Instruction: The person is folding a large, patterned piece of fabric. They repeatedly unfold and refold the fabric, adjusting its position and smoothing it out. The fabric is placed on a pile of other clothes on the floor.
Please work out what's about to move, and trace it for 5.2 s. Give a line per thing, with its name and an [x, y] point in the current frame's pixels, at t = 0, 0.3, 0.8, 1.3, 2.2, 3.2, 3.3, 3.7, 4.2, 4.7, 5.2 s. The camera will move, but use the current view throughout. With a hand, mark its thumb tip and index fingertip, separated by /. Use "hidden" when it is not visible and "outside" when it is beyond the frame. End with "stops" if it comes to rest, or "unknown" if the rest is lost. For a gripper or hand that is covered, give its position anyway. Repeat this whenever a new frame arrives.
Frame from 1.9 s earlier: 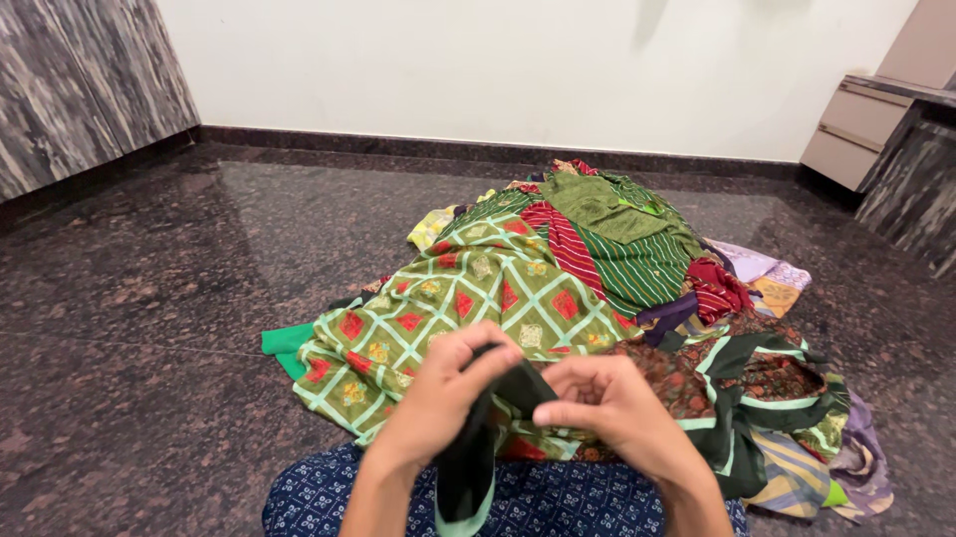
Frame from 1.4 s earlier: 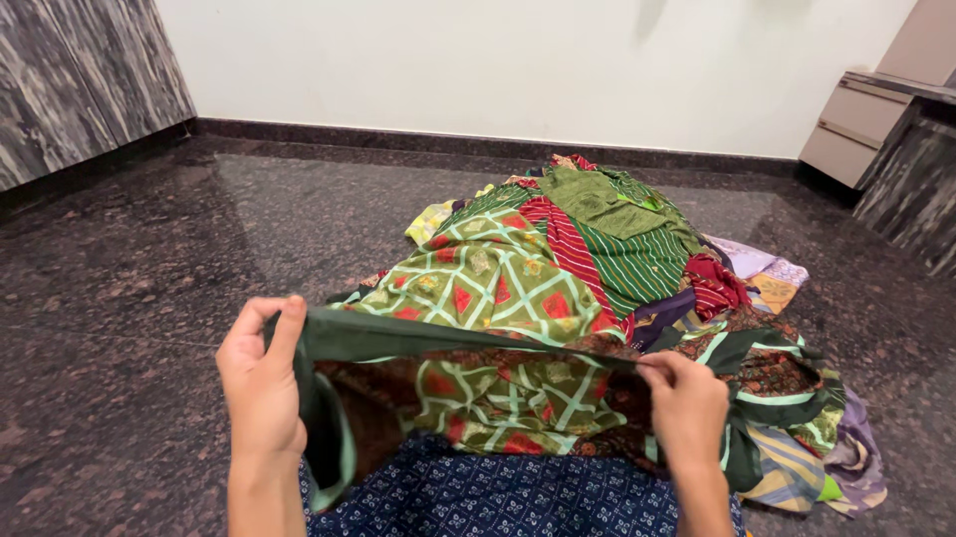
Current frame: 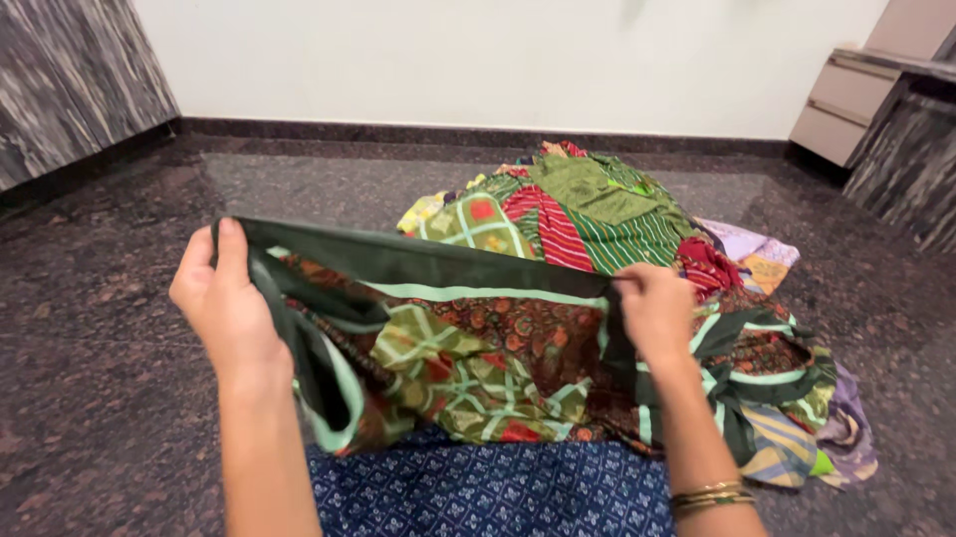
green checked saree with dark border: [478, 358] [488, 342] [479, 355] [478, 353] [473, 362] [472, 364] [466, 372] [473, 380] [478, 369] [467, 368] [478, 370]
left hand: [228, 220]/[248, 225] [215, 227]/[250, 244] [467, 300]/[477, 260] [350, 235]/[358, 245] [368, 293]/[353, 295] [200, 241]/[210, 257] [214, 243]/[221, 270] [429, 309]/[420, 289] [375, 244]/[367, 256] [185, 251]/[188, 286] [412, 304]/[409, 263]
right hand: [621, 277]/[621, 271] [683, 230]/[672, 233] [481, 267]/[474, 280] [535, 332]/[542, 316] [494, 299]/[487, 317] [634, 297]/[622, 302] [603, 274]/[591, 276] [451, 300]/[466, 321] [518, 349]/[528, 328] [623, 309]/[614, 306] [496, 271]/[482, 293]

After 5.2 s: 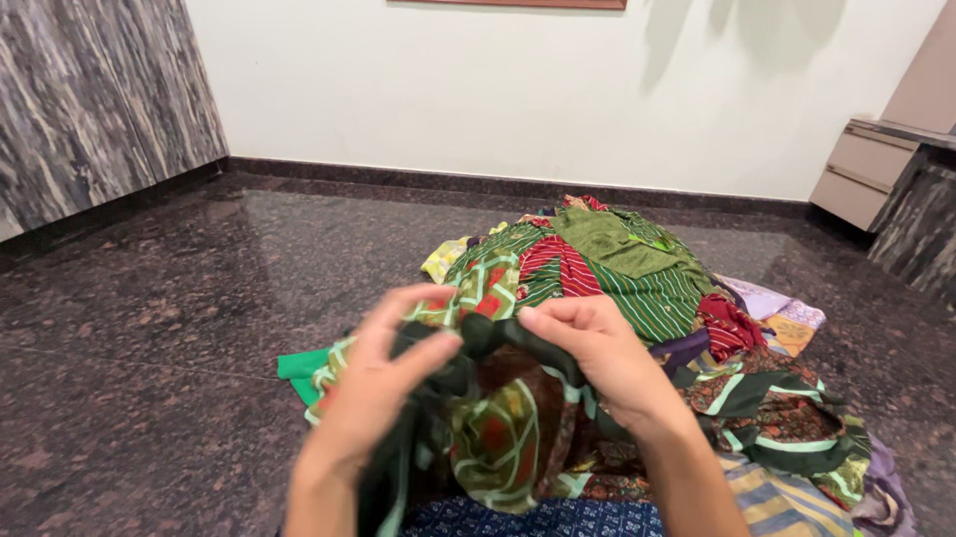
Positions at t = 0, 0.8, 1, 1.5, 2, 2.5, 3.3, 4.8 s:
green checked saree with dark border: [508, 418] [486, 413] [499, 409] [506, 414] [473, 411] [480, 393] stops
left hand: [449, 348]/[447, 309] [251, 272]/[259, 290] [253, 283]/[253, 305] [464, 349]/[455, 309] [354, 274]/[352, 284] [259, 280]/[261, 291] [388, 327]/[372, 329] [181, 300]/[204, 328]
right hand: [528, 322]/[513, 341] [580, 394]/[582, 389] [659, 357]/[645, 363] [489, 328]/[495, 354] [535, 413]/[533, 406] [647, 276]/[647, 269] [506, 314]/[511, 320] [589, 347]/[582, 350]

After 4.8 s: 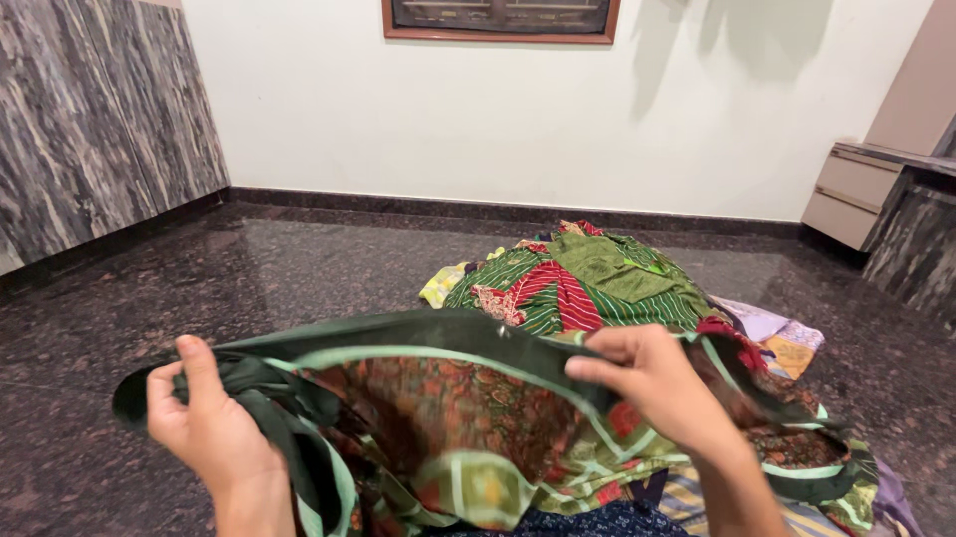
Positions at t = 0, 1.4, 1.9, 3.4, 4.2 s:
green checked saree with dark border: [478, 433] [473, 451] [495, 435] [485, 430] [465, 448]
left hand: [183, 343]/[205, 370] [255, 361]/[236, 351] [290, 336]/[283, 372] [290, 358]/[292, 361] [304, 348]/[291, 343]
right hand: [583, 380]/[576, 382] [611, 436]/[617, 441] [518, 314]/[520, 331] [555, 316]/[559, 319] [546, 493]/[544, 478]

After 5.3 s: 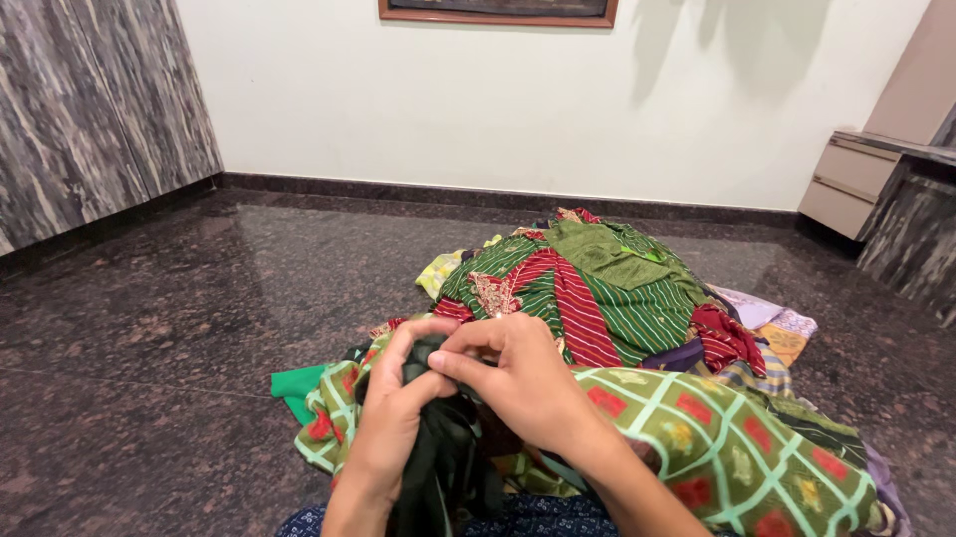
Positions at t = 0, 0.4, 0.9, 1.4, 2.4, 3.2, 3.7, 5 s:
green checked saree with dark border: [500, 447] [487, 447] [484, 439] [481, 431] [483, 435] [491, 426] [487, 418] [504, 408]
left hand: [446, 384]/[448, 352] [362, 348]/[355, 343] [241, 355]/[235, 358] [278, 353]/[260, 353] [339, 337]/[322, 339] [252, 355]/[231, 371] [307, 333]/[302, 361] [449, 309]/[448, 302]
right hand: [439, 362]/[444, 373] [505, 438]/[509, 428] [591, 360]/[595, 363] [570, 300]/[572, 297] [572, 510]/[565, 490] [602, 333]/[595, 324] [541, 317]/[538, 321] [653, 329]/[638, 328]

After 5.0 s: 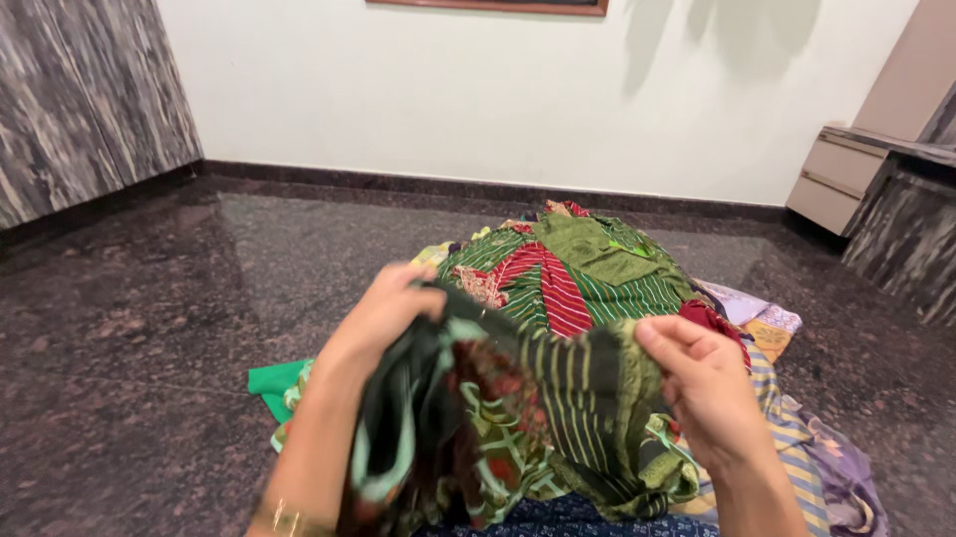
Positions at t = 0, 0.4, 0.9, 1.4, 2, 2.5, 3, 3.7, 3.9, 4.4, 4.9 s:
green checked saree with dark border: [493, 418] [510, 396] [496, 381] [468, 408] [470, 388] [478, 392] [477, 394] [483, 426] [459, 428] [450, 425] [435, 388]
left hand: [437, 312]/[436, 305] [516, 249]/[481, 250] [464, 346]/[484, 346] [340, 311]/[348, 327] [495, 397]/[497, 397] [510, 422]/[509, 418] [503, 415]/[505, 415] [369, 401]/[367, 404] [334, 422]/[335, 412] [255, 444]/[256, 436] [198, 335]/[197, 330]
right hand: [649, 336]/[634, 334] [648, 326]/[645, 321] [520, 384]/[515, 382] [545, 385]/[541, 383] [516, 408]/[514, 404] [518, 413]/[519, 401] [518, 431]/[510, 407] [441, 488]/[438, 466] [500, 418]/[467, 368] [509, 457]/[490, 408] [556, 288]/[552, 278]

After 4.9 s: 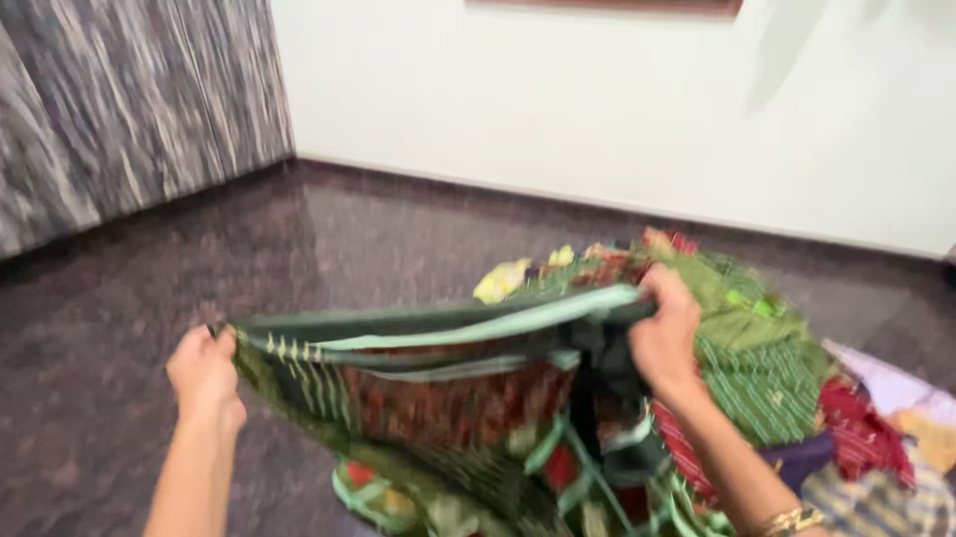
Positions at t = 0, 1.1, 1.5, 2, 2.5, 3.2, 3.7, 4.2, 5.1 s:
green checked saree with dark border: [493, 418] [661, 368] [599, 430] [574, 494] [590, 523] [600, 511] outside outside outside
left hand: [233, 329]/[232, 324] [281, 42]/[273, 31] [480, 173]/[486, 165] [498, 253]/[503, 232] [384, 329]/[392, 306] [284, 376]/[292, 351] [272, 386]/[276, 366] [271, 398]/[273, 374] [248, 379]/[239, 354]
right hand: [653, 310]/[648, 297] outside [702, 398]/[719, 350] [568, 396]/[593, 372] [636, 432]/[638, 412] [515, 526]/[522, 519] [724, 481]/[735, 473] [760, 462]/[779, 437] [709, 494]/[699, 494]

